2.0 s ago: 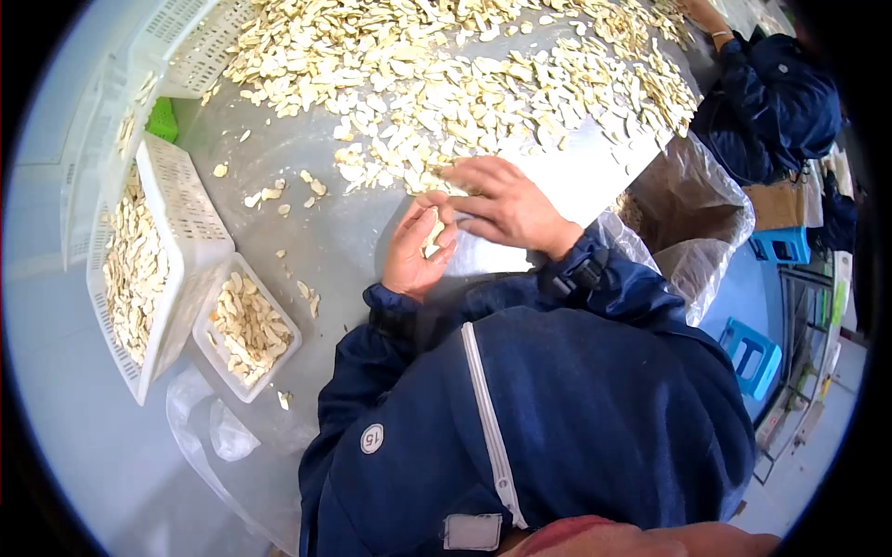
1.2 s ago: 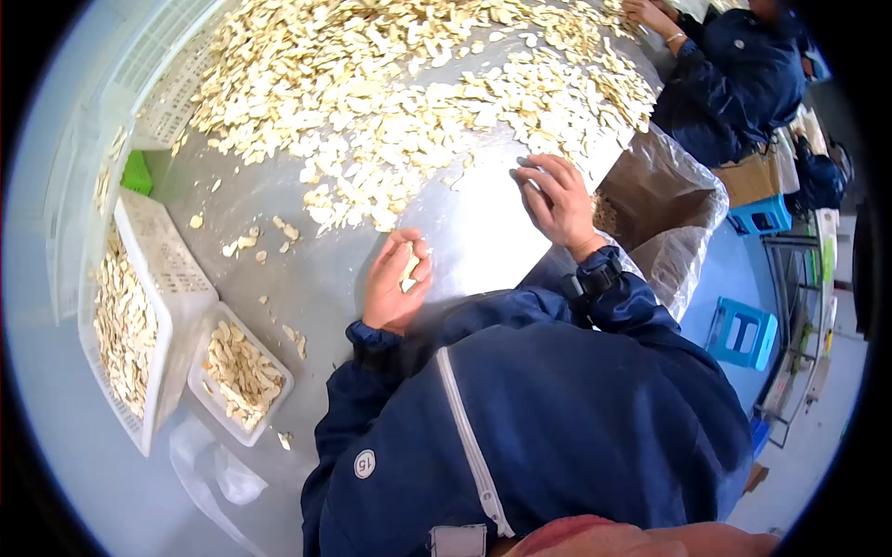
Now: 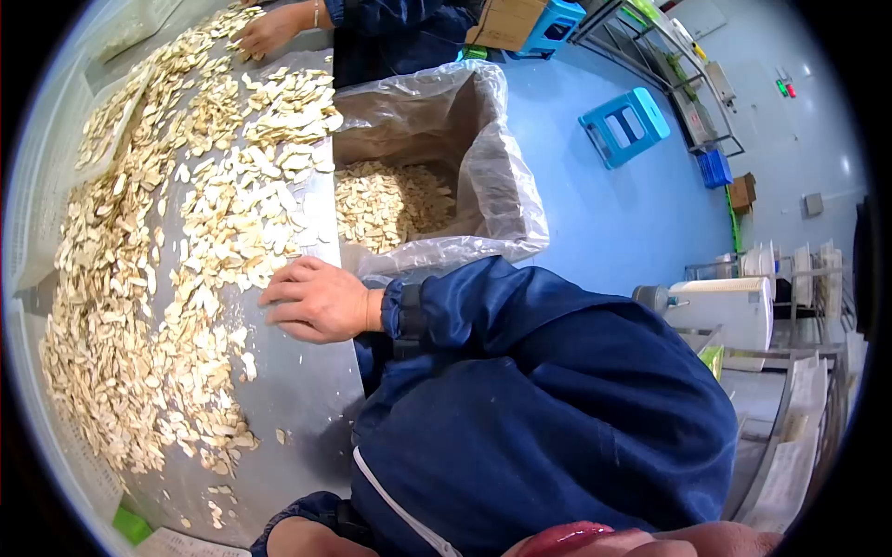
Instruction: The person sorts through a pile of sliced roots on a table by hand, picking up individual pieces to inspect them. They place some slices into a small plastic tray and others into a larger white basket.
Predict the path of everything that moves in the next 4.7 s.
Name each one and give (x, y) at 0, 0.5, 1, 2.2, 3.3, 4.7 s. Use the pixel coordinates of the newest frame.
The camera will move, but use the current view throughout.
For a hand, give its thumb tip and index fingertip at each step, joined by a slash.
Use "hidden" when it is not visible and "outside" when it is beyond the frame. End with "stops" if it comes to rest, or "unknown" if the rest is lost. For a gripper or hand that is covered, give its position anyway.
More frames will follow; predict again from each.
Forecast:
handful of pale root slices: hidden hidden hidden (283, 501) (295, 460) (292, 480)
left hand: outside outside outside (270, 489)/(275, 487) (271, 444)/(272, 436) (265, 467)/(268, 460)
right hand: (286, 326)/(277, 321) (288, 326)/(278, 322) (291, 327)/(284, 320) (298, 350)/(278, 353) (285, 261)/(259, 252) (184, 374)/(175, 369)

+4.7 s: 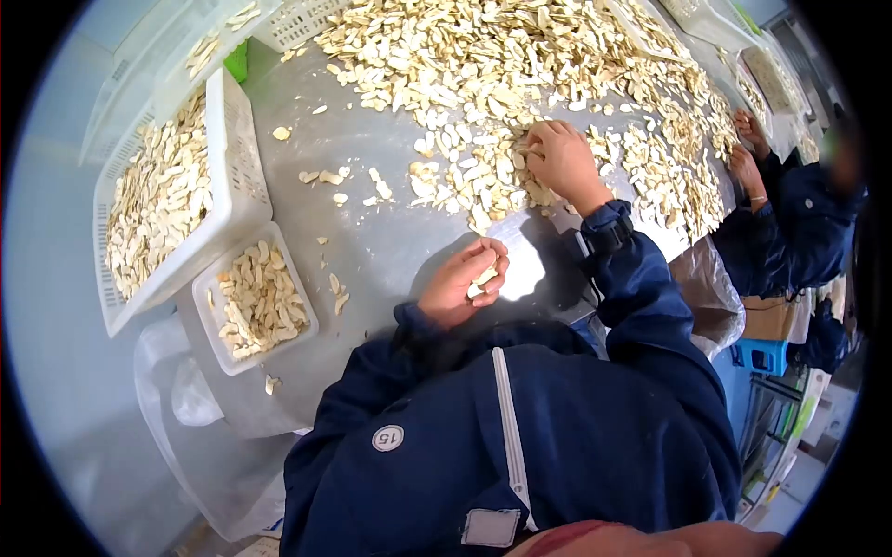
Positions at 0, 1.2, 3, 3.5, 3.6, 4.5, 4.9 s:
left hand: (490, 251)/(500, 254) (498, 294)/(504, 276) (495, 278)/(501, 270) (488, 252)/(498, 252) stops
right hand: (533, 151)/(533, 140) (531, 164)/(536, 158) (551, 248)/(544, 226) (564, 203)/(556, 186) (584, 193)/(577, 175) (531, 206)/(531, 189) (559, 217)/(562, 211)

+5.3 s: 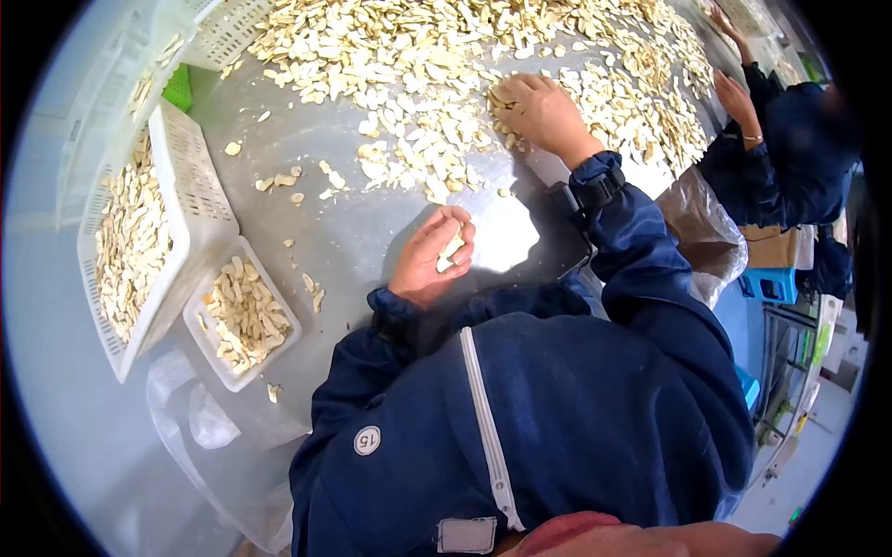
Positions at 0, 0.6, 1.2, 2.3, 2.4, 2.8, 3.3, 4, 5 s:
oval pale root slice: hidden hidden hidden hidden hidden (536, 103) (539, 126) hidden hidden
right hand: (509, 104)/(509, 87) (480, 124)/(479, 116) (289, 236)/(268, 215) (528, 165)/(517, 153) (548, 137)/(542, 126) (541, 96)/(542, 87) (549, 139)/(543, 114) (564, 162)/(565, 132) (592, 140)/(594, 121)

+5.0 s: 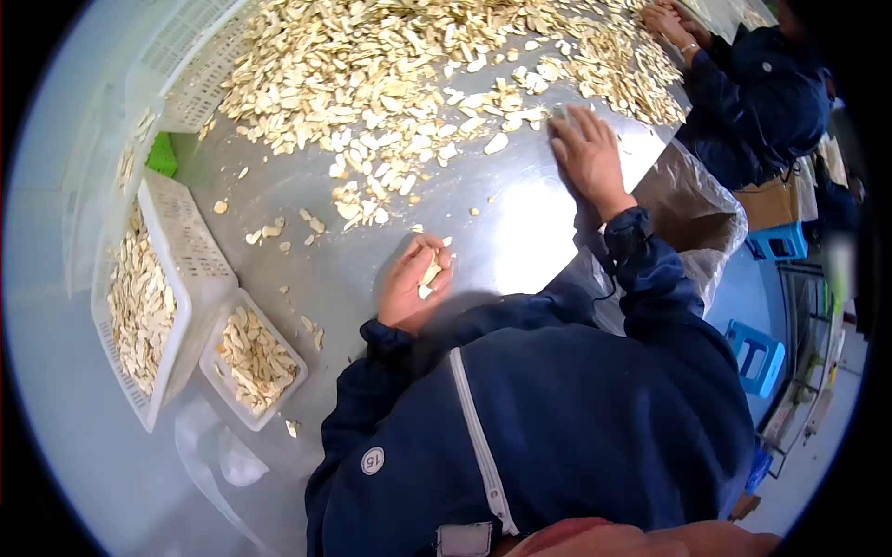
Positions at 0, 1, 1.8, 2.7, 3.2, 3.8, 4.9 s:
handful of pale root slices: (429, 277) (384, 269) (335, 259) (351, 259) (410, 295) (424, 290) (423, 286)
left hand: (426, 249)/(438, 245) (374, 234)/(385, 233) (321, 238)/(326, 231) (337, 236)/(340, 226) (403, 266)/(412, 260) (419, 260)/(430, 256) (410, 257)/(428, 253)
right hand: (557, 140)/(556, 120) (351, 82)/(328, 60) (257, 112)/(254, 90) (433, 137)/(417, 115) (487, 184)/(472, 169) (513, 156)/(502, 142) (429, 133)/(434, 127)

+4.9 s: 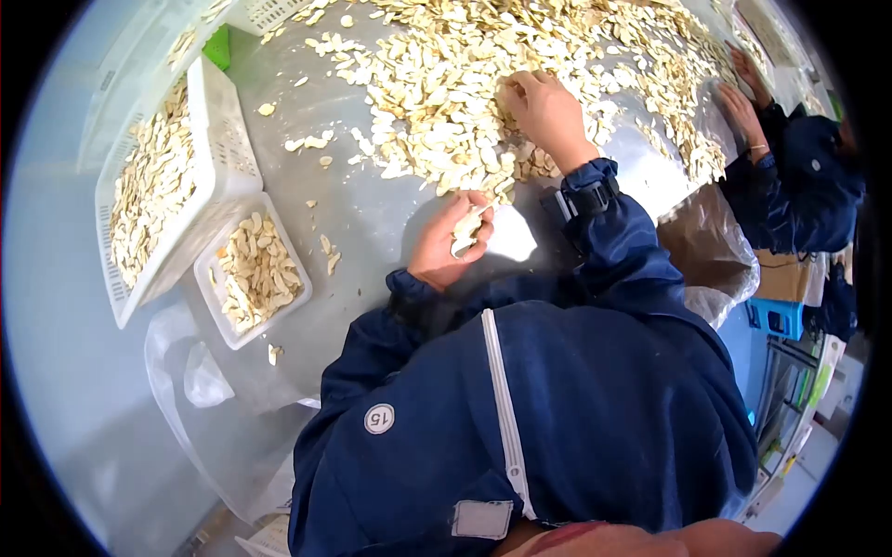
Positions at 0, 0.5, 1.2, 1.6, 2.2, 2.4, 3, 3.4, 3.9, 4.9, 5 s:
handful of pale root slices: (466, 231) (466, 242) (463, 239) (464, 237) (463, 241) (463, 241) (467, 240) (466, 241) (467, 237) (467, 213) (465, 211)
long pale root slice: hidden hidden hidden hidden hidden hidden hidden hidden (507, 176) (505, 202) (506, 201)
left hand: (461, 199)/(480, 200) (475, 211)/(485, 202) (465, 204)/(480, 205) (471, 205)/(486, 207) (465, 206)/(480, 207) (469, 207)/(484, 210) (472, 207)/(484, 211) (470, 206)/(484, 209) (464, 196)/(479, 200) (490, 203)/(486, 198) (486, 200)/(484, 196)
right hand: (509, 91)/(514, 87) (411, 161)/(404, 148) (490, 160)/(491, 139) (496, 143)/(493, 135) (502, 166)/(489, 160) (518, 156)/(507, 148) (553, 144)/(555, 114) (526, 164)/(522, 140) (533, 174)/(509, 166) (528, 204)/(519, 201) (532, 198)/(521, 192)

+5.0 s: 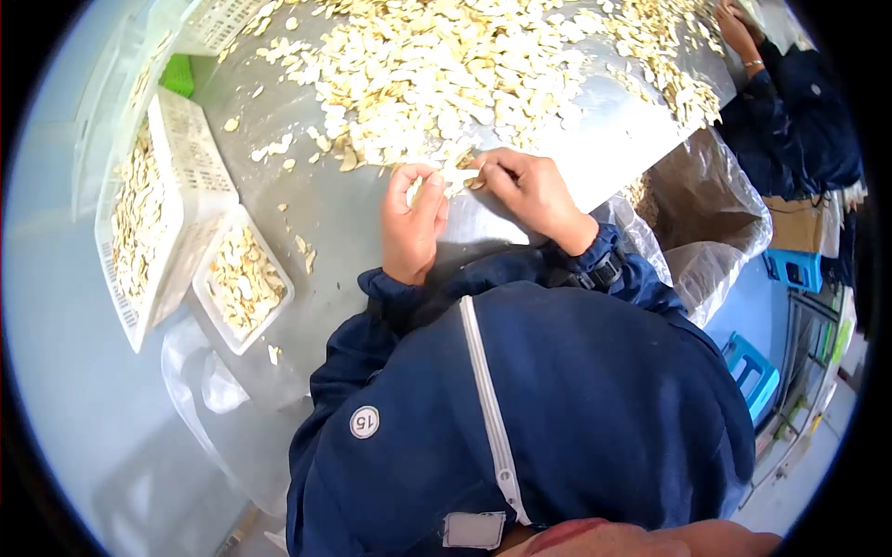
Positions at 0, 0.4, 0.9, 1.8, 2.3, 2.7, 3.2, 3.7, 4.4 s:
handful of pale root slices: (415, 194) (423, 209) (426, 212) stops
left hand: (436, 179)/(435, 175) (424, 175)/(427, 172) stops
right hand: (489, 168)/(479, 163) (472, 183)/(468, 170) (526, 128)/(509, 104) (552, 96)/(541, 90) (519, 82)/(521, 76) (505, 84)/(510, 75) (525, 72)/(531, 69) (512, 90)/(511, 80) (460, 108)/(460, 99)

